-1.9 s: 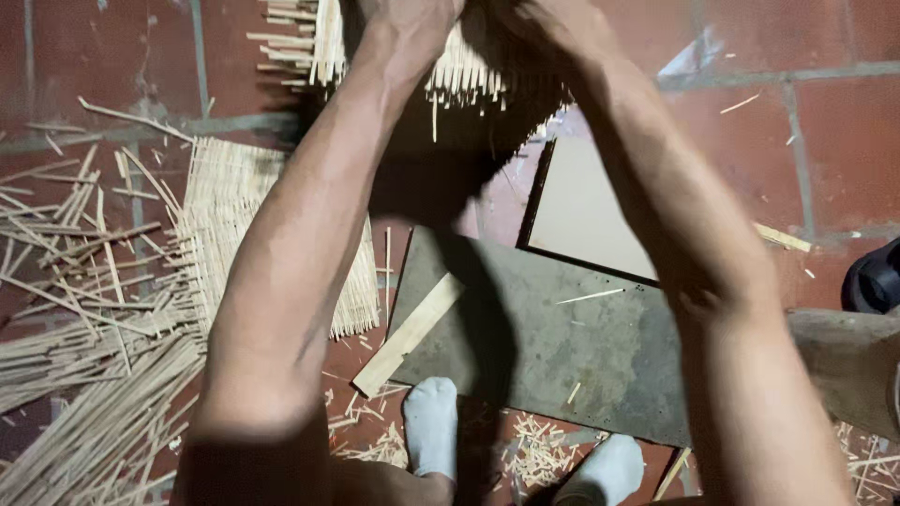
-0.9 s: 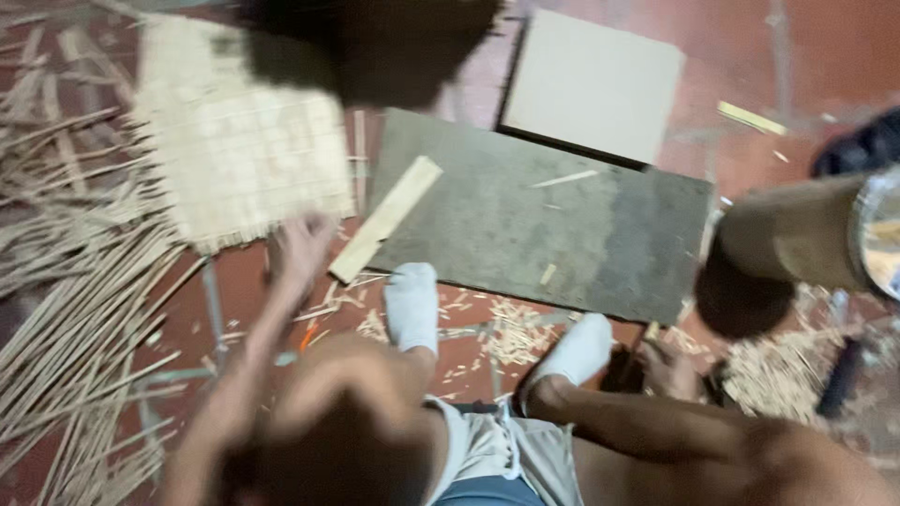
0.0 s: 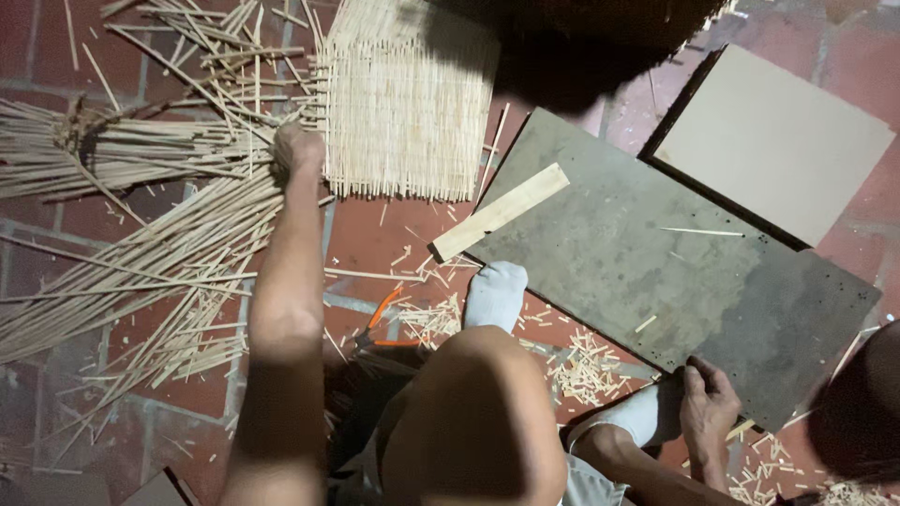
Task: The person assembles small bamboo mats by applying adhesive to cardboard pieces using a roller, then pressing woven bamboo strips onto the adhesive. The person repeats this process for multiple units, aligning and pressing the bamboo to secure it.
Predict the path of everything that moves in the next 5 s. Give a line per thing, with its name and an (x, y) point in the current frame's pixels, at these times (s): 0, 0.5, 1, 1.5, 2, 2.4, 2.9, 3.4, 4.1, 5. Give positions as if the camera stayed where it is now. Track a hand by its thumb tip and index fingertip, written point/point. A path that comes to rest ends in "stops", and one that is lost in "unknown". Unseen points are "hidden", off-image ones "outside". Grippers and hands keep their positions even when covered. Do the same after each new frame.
woven bamboo mat with long protruding ribs: (404, 119) (404, 119) (401, 121) (565, 147) (632, 354) (629, 349) (623, 296) (640, 293) (645, 286) (655, 294)
left hand: (313, 140)/(310, 124) (307, 124)/(303, 125) (335, 104)/(333, 107) (468, 176)/(488, 161) (631, 381)/(662, 382) (616, 372)/(649, 367) (544, 254)/(563, 244) (552, 283)/(555, 262) (575, 243)/(582, 212) (583, 276)/(598, 256)
right hand: (693, 369)/(694, 358) (695, 367)/(698, 358) (693, 367)/(695, 360) (687, 358)/(670, 351) (672, 361)/(654, 338) (660, 359)/(645, 339) (704, 366)/(718, 356) (688, 350)/(717, 343) (697, 342)/(727, 335) (579, 282)/(579, 280)

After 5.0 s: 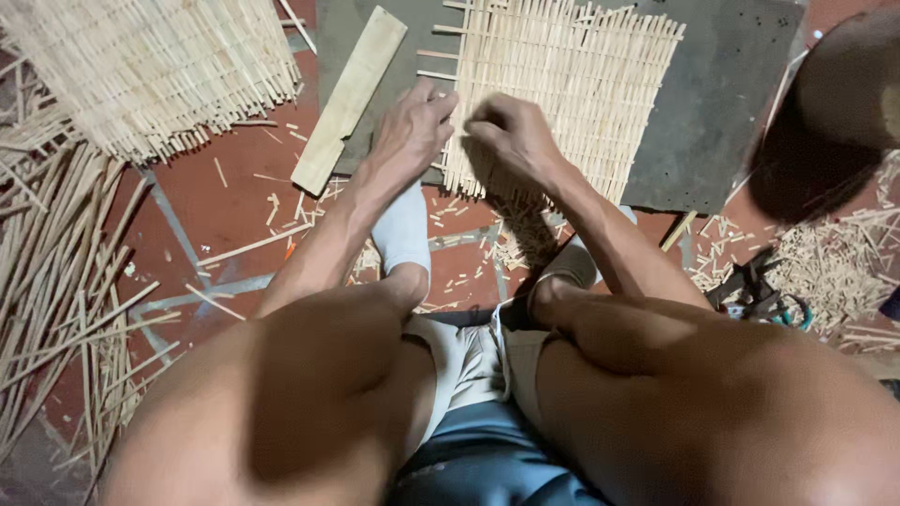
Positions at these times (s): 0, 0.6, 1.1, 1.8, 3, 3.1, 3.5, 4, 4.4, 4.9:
left hand: (462, 118)/(469, 85) (450, 133)/(468, 84) (443, 151)/(470, 83) (444, 164)/(456, 95) (448, 59)/(442, 19) (460, 30)/outside (458, 28)/(457, 15) (460, 35)/(461, 22) (466, 30)/(465, 18) (451, 26)/(455, 2)
right hand: (471, 126)/(472, 124) (495, 192)/(500, 183) (478, 208)/(493, 208) (461, 224)/(464, 219) outside (579, 11)/(577, 3) outside (511, 23)/(499, 25) (502, 12)/(500, 6) outside

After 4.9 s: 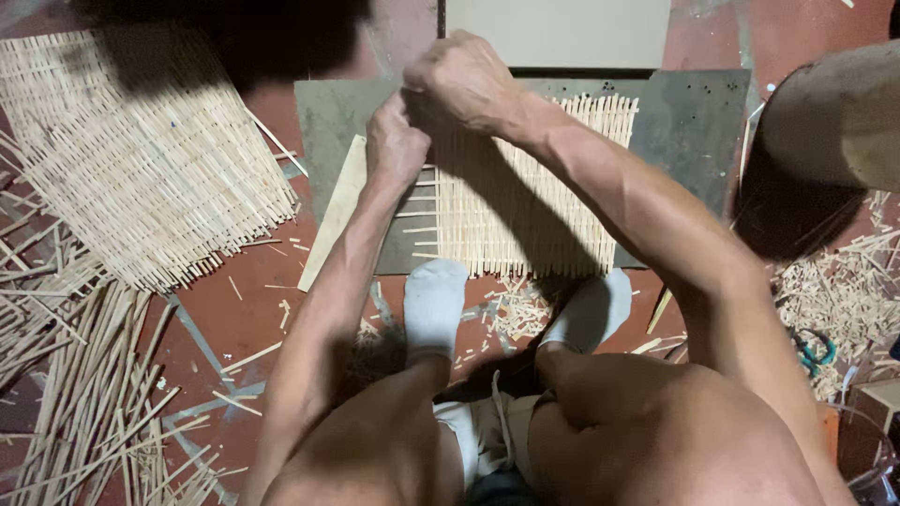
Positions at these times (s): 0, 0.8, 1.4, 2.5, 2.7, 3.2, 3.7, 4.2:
left hand: (426, 128)/(428, 107) (422, 126)/(420, 108) (529, 114)/(535, 98) (514, 86)/(524, 86) (511, 127)/(518, 102) (475, 216)/(463, 160) (361, 222)/(320, 183) (424, 254)/(420, 229)
right hand: (406, 92)/(418, 79) (446, 133)/(435, 107) (569, 84)/(560, 73) (544, 152)/(540, 136) (582, 155)/(578, 139) (591, 240)/(608, 217) (654, 251)/(662, 236) (604, 247)/(614, 225)

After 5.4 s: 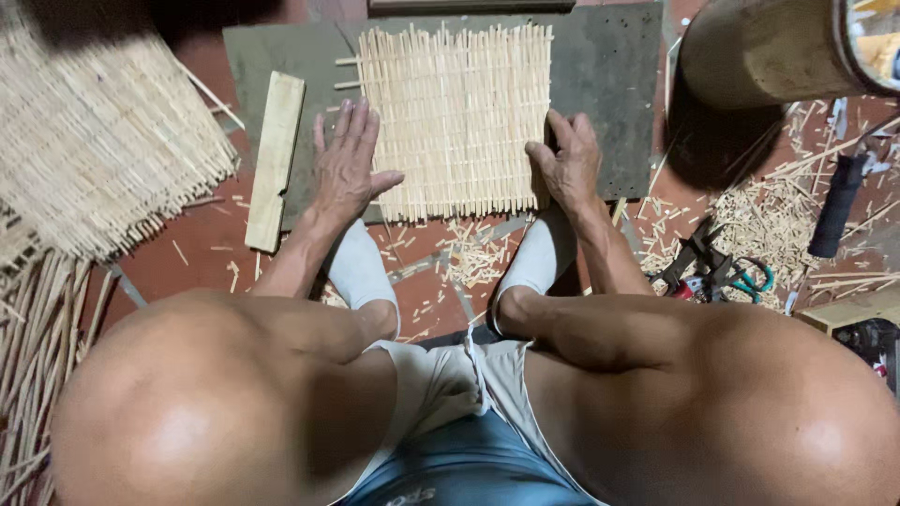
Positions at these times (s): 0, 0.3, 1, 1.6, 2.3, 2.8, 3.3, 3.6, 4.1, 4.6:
flat notched wooden slat: (274, 162) (274, 162) (274, 162) (274, 156) (457, 137) (463, 135) (465, 127) (460, 127) (457, 133) (456, 135)
small wooden-handled glue brush: (619, 212) (619, 212) (619, 212) (619, 212) (619, 212) (618, 220) (617, 227) (633, 230) (578, 46) (564, 41)
left hand: (405, 178)/(375, 107) (404, 177)/(374, 105) (411, 169)/(375, 92) (292, 181)/(247, 150) (451, 169)/(456, 117) (461, 166)/(464, 116) (470, 142)/(466, 127) (445, 133)/(464, 99) (517, 141)/(517, 100) (522, 150)/(509, 103)
right hand: (518, 138)/(540, 97) (518, 138)/(541, 98) (520, 121)/(541, 86) (538, 133)/(552, 106) (556, 149)/(556, 128) (625, 187)/(635, 175) (610, 253)/(626, 233) (629, 242)/(630, 218) (574, 45)/(573, 46) (558, 43)/(555, 48)

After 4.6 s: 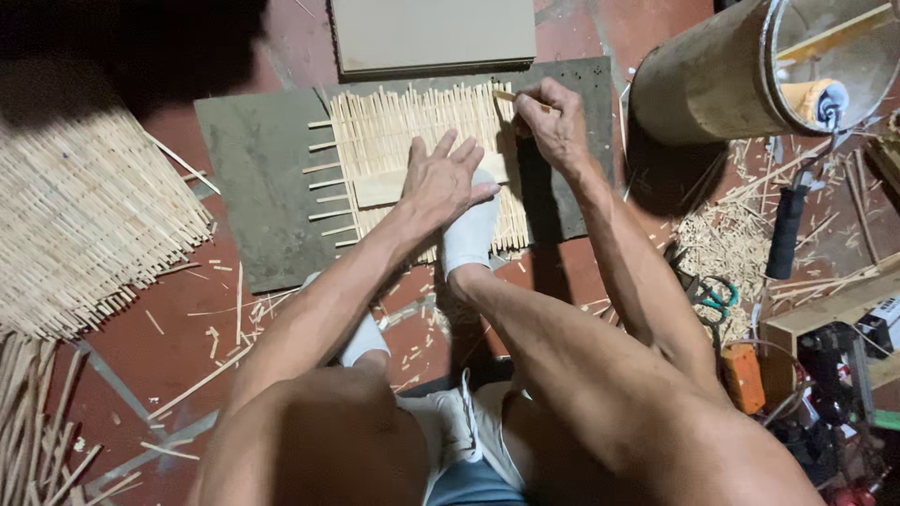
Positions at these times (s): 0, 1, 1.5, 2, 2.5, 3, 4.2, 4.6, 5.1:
small wooden-handled glue brush: (525, 101) (494, 107) (470, 101) (463, 108) (458, 101) (422, 101) (383, 106) (390, 98) (416, 105)
left hand: (493, 191)/(477, 147) (483, 186)/(468, 150) (463, 187)/(448, 155) (456, 187)/(443, 157) (458, 186)/(443, 155) (436, 177)/(417, 149) (430, 187)/(413, 174) (432, 186)/(414, 158) (434, 190)/(415, 148)
right hand: (518, 95)/(515, 99) (494, 99)/(490, 102) (482, 98)/(479, 102) (468, 103)/(466, 103) (468, 96)/(466, 98) (440, 94)/(438, 96) (405, 98)/(406, 98) (415, 88)/(415, 92) (431, 96)/(430, 99)

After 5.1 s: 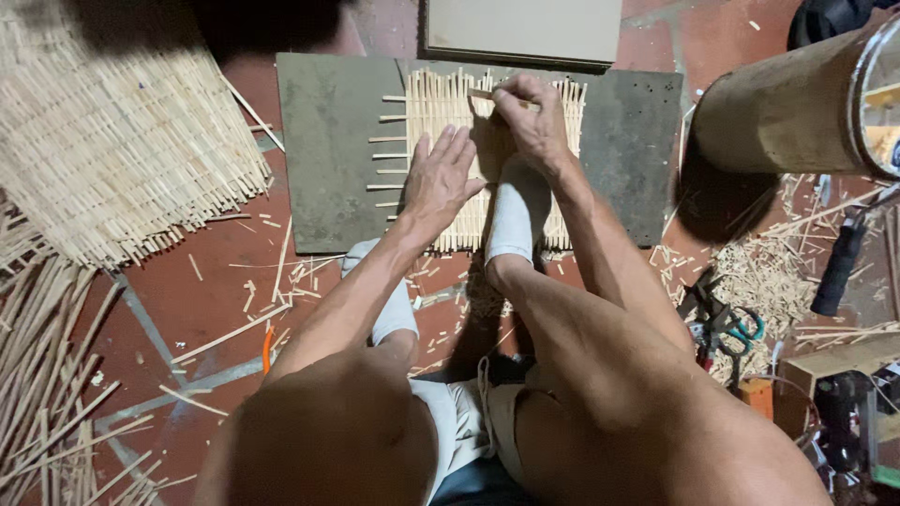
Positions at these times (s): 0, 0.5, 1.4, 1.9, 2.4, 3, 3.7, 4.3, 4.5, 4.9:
small wooden-handled glue brush: (501, 97) (539, 93) (553, 94) (554, 115) (596, 118) (596, 189) (595, 258) (576, 244) (581, 241) (582, 234)
left hand: (483, 185)/(471, 141) (478, 189)/(467, 143) (476, 190)/(465, 144) (475, 192)/(464, 144) (473, 194)/(462, 146) (482, 184)/(472, 135) (468, 190)/(470, 147) (459, 198)/(480, 168) (454, 198)/(477, 169) (465, 180)/(483, 159)
right hand: (502, 91)/(499, 95) (541, 84)/(537, 90) (545, 82)/(539, 85) (558, 96)/(551, 98) (594, 102)/(588, 110) (553, 251)/(545, 241) (595, 252)/(587, 260) (565, 242)/(562, 245) (571, 235)/(567, 240) (569, 228)/(566, 233)

